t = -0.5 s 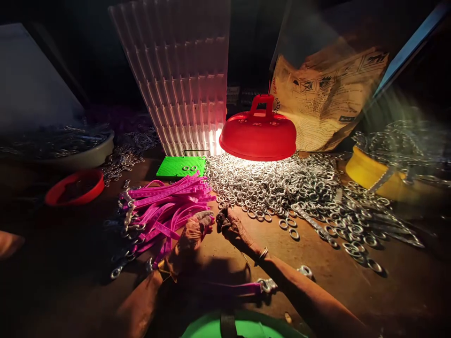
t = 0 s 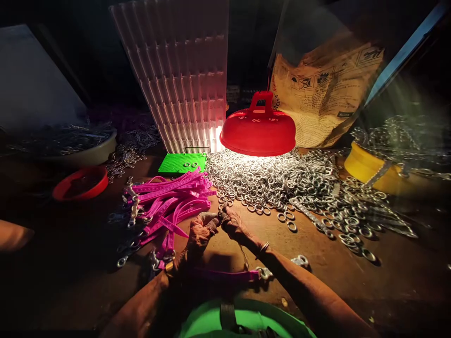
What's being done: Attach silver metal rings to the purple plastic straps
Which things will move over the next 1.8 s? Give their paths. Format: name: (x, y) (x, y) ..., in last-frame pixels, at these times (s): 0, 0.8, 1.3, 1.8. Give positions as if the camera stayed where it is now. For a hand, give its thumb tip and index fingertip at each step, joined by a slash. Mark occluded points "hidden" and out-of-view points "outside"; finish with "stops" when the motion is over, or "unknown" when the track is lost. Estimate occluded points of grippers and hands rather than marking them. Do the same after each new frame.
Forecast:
purple plastic strap with clasp: hidden (173, 239) (179, 274) (174, 264)
silver metal ring: (221, 216) (228, 250) (234, 280) (227, 267)
right hand: (218, 215)/(224, 219) (230, 275)/(225, 268) (235, 294)/(237, 299) (230, 294)/(233, 295)

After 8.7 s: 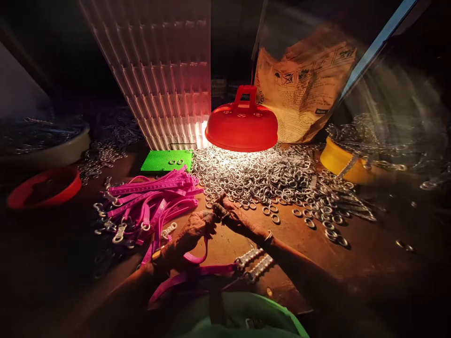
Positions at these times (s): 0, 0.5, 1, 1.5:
purple plastic strap with clasp: (197, 259) (174, 245) (173, 273) (174, 262)
silver metal ring: (217, 209) (220, 236) (225, 275) (221, 253)
left hand: (218, 220)/(211, 224) (224, 253)/(208, 264) (224, 284)/(222, 307) (222, 267)/(213, 286)
right hand: (214, 208)/(217, 211) (225, 278)/(219, 245) (223, 287)/(221, 281) (218, 287)/(221, 281)

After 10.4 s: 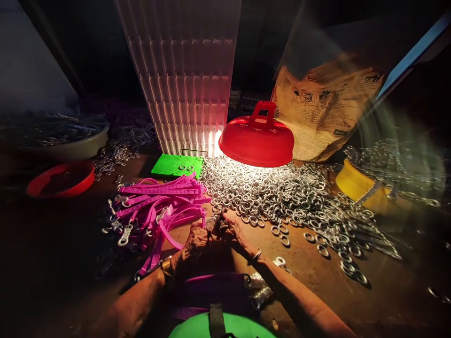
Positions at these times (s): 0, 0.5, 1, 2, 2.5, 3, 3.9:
purple plastic strap with clasp: hidden (166, 243) (169, 239) (170, 243) (169, 240) (165, 244) (164, 283)
silver metal ring: hidden hidden hidden (217, 222) (216, 222) (216, 222) (227, 278)
right hand: (221, 228)/(223, 228) (221, 233)/(220, 233) (223, 208)/(223, 208) (219, 217)/(219, 222) unknown

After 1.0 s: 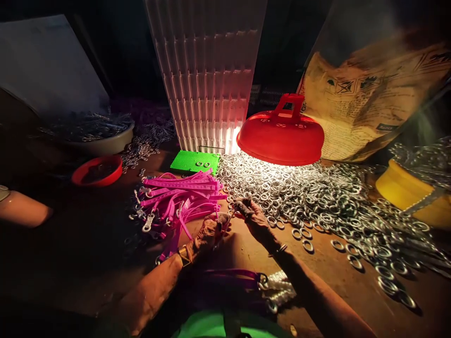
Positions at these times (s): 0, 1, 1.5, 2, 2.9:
purple plastic strap with clasp: (187, 230) (187, 234) (187, 231) (184, 234) (183, 269)
silver metal ring: hidden (233, 219) (233, 219) (232, 218) (243, 275)
left hand: (226, 218)/(224, 220) (236, 224)/(226, 228) (234, 230)/(229, 232) (232, 232)/(229, 233) (247, 297)/(230, 309)
right hand: (240, 205)/(240, 205) (236, 214)/(236, 219) unknown

